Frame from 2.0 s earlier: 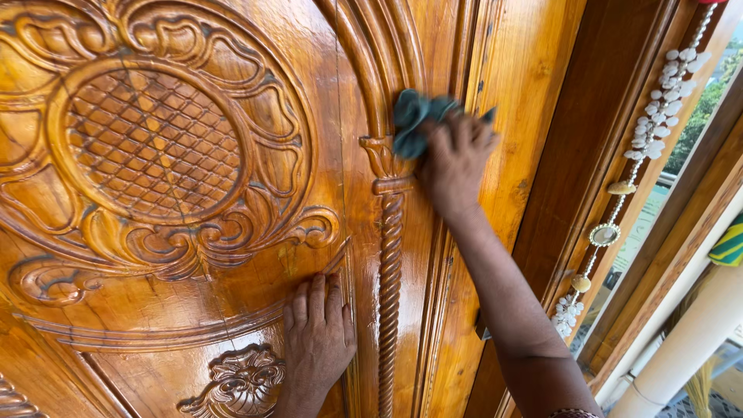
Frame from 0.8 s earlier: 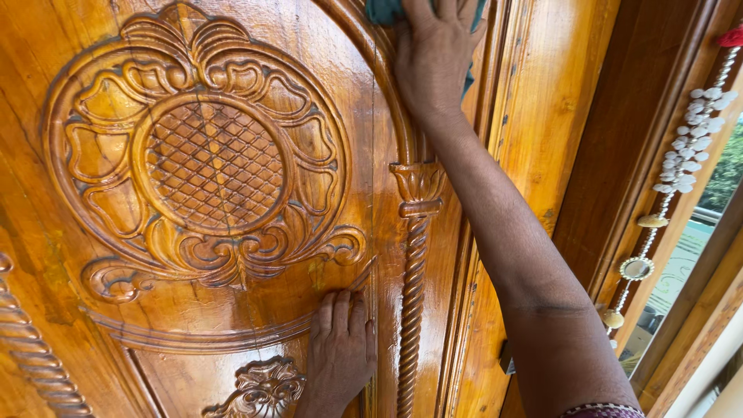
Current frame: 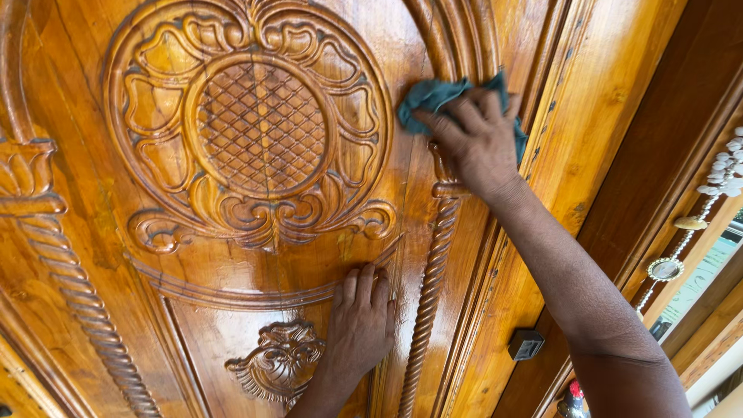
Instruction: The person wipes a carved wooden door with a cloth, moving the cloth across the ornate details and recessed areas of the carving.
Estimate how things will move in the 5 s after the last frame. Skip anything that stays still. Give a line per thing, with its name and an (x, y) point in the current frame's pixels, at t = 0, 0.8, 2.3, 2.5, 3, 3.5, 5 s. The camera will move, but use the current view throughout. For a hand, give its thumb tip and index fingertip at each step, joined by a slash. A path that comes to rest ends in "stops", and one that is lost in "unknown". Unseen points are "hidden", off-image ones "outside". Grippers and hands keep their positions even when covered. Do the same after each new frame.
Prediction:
teal cloth: (447, 102) (396, 205) (413, 206) (383, 272) (407, 293) (405, 311) (436, 307)
left hand: (393, 304)/(380, 273) (373, 303)/(360, 271) (371, 303)/(359, 276) (367, 301)/(357, 279) (367, 296)/(361, 272) stops
right hand: (428, 128)/(411, 109) (399, 229)/(375, 212) (399, 241)/(402, 215) (386, 284)/(369, 265) (406, 299)/(390, 287) (395, 322)/(382, 310) (425, 316)/(420, 313)

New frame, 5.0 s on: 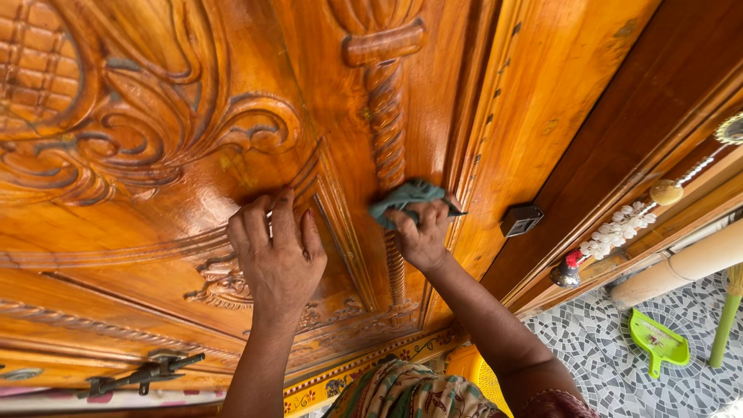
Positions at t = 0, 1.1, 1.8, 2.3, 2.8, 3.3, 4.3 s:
teal cloth: (411, 200) (386, 233) (443, 204) (468, 184) (472, 178) (449, 148) (411, 107)
left hand: (307, 214)/(288, 191) (309, 219)/(291, 191) (313, 220)/(294, 192) (328, 212)/(309, 185) (330, 209)/(308, 185) (333, 210)/(308, 185) (327, 216)/(306, 190)
right hand: (398, 211)/(390, 211) (382, 233)/(373, 232) (434, 204)/(431, 200) (452, 187)/(455, 181) (456, 181)/(465, 174) (449, 158)/(440, 152) (410, 123)/(394, 103)

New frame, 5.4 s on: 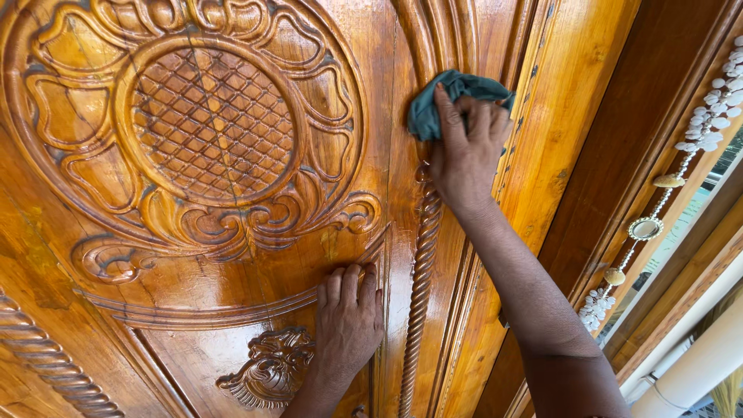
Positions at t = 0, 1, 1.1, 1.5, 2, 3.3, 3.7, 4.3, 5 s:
teal cloth: (453, 99) (485, 95) (495, 53) (493, 49) outside outside outside outside (362, 170)
left hand: (381, 294)/(368, 268) (380, 296)/(366, 268) (379, 296)/(366, 270) (379, 296)/(366, 271) (380, 298)/(365, 271) (372, 304)/(363, 274) (365, 308)/(355, 277) (357, 316)/(341, 284) (347, 318)/(331, 286)
right hand: (453, 134)/(443, 90) (470, 124)/(474, 85) (480, 90)/(484, 49) (479, 82)/(472, 44) (490, 2)/outside outside outside (279, 35)/outside (361, 197)/(332, 180)

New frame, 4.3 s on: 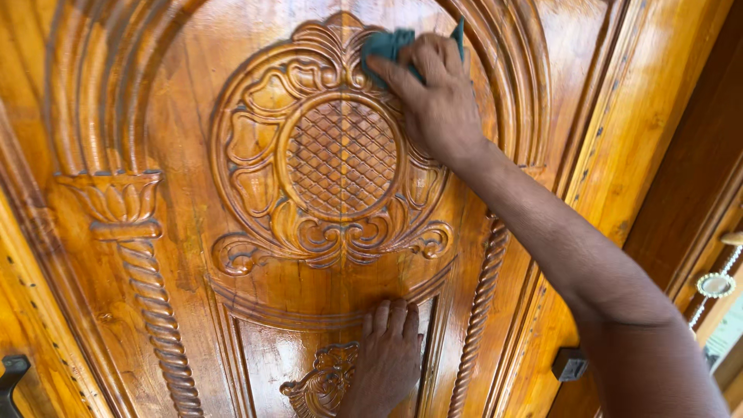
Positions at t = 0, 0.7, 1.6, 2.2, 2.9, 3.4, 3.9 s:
teal cloth: (401, 51) (443, 204) (439, 270) (454, 265) (416, 320) (415, 329) (410, 332)
left hand: (422, 339)/(409, 307) (413, 339)/(399, 307) (424, 297)/(419, 275) (433, 292)/(444, 278) (393, 345)/(398, 330) (386, 352)/(394, 335) (392, 355)/(394, 340)
right hand: (398, 94)/(378, 68) (436, 228)/(419, 209) (440, 284)/(426, 268) (465, 285)/(456, 279) (421, 349)/(410, 327) (414, 356)/(405, 331) (417, 357)/(408, 339)

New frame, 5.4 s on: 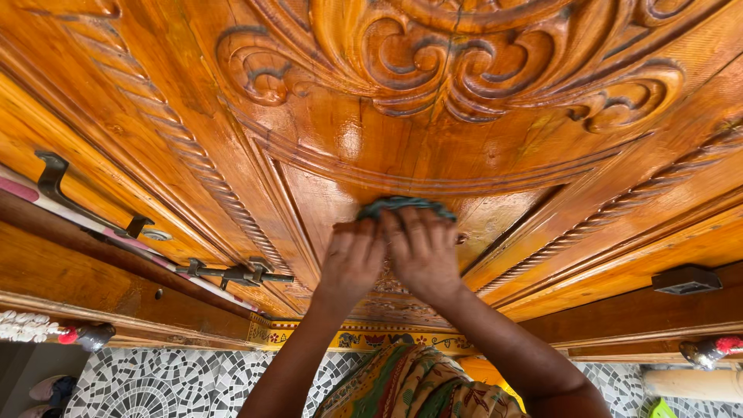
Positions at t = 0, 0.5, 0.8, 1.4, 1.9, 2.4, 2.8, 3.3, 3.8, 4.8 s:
teal cloth: (404, 209) (373, 225) (387, 221) (413, 219) (425, 228) (430, 229) (445, 239) (453, 247) (452, 252) (427, 247)
left hand: (377, 242)/(379, 225) (340, 253)/(346, 235) (352, 252)/(359, 234) (394, 254)/(401, 220) (417, 261)/(418, 231) (396, 249)/(388, 207) (392, 236)/(391, 208) (438, 270)/(440, 249) (435, 281)/(449, 255) (403, 266)/(412, 246)
right hand: (399, 238)/(392, 211) (356, 253)/(349, 225) (379, 256)/(366, 229) (412, 254)/(416, 216) (426, 263)/(434, 227) (449, 245)/(443, 214) (462, 249)/(453, 222) (461, 268)/(452, 244) (458, 279)/(456, 254) (439, 270)/(433, 250)

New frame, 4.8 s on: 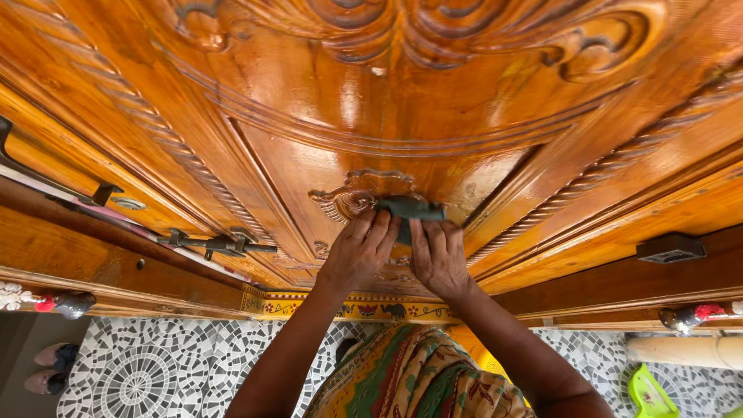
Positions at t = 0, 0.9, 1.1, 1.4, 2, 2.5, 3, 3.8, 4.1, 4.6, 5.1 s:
teal cloth: (410, 214) (395, 215) (375, 221) (374, 209) (407, 204) (342, 210) (344, 219) (417, 237) (467, 213) (485, 235) (532, 241)
left hand: (386, 234)/(394, 213) (332, 217)/(330, 194) (326, 217)/(327, 193) (324, 221)/(326, 192) (314, 217)/(325, 195) (287, 210)/(289, 182) (296, 219)/(305, 203) (401, 238)/(418, 217) (424, 237)/(443, 217) (458, 229)/(493, 218) (511, 231)/(546, 218)
right hand: (422, 237)/(416, 217) (414, 234)/(404, 199) (388, 227)/(379, 203) (378, 227)/(368, 200) (391, 205)/(421, 188) (338, 231)/(337, 200) (346, 245)/(334, 230) (396, 253)/(391, 234) (440, 223)/(455, 211) (475, 229)/(511, 230) (504, 225)/(536, 220)

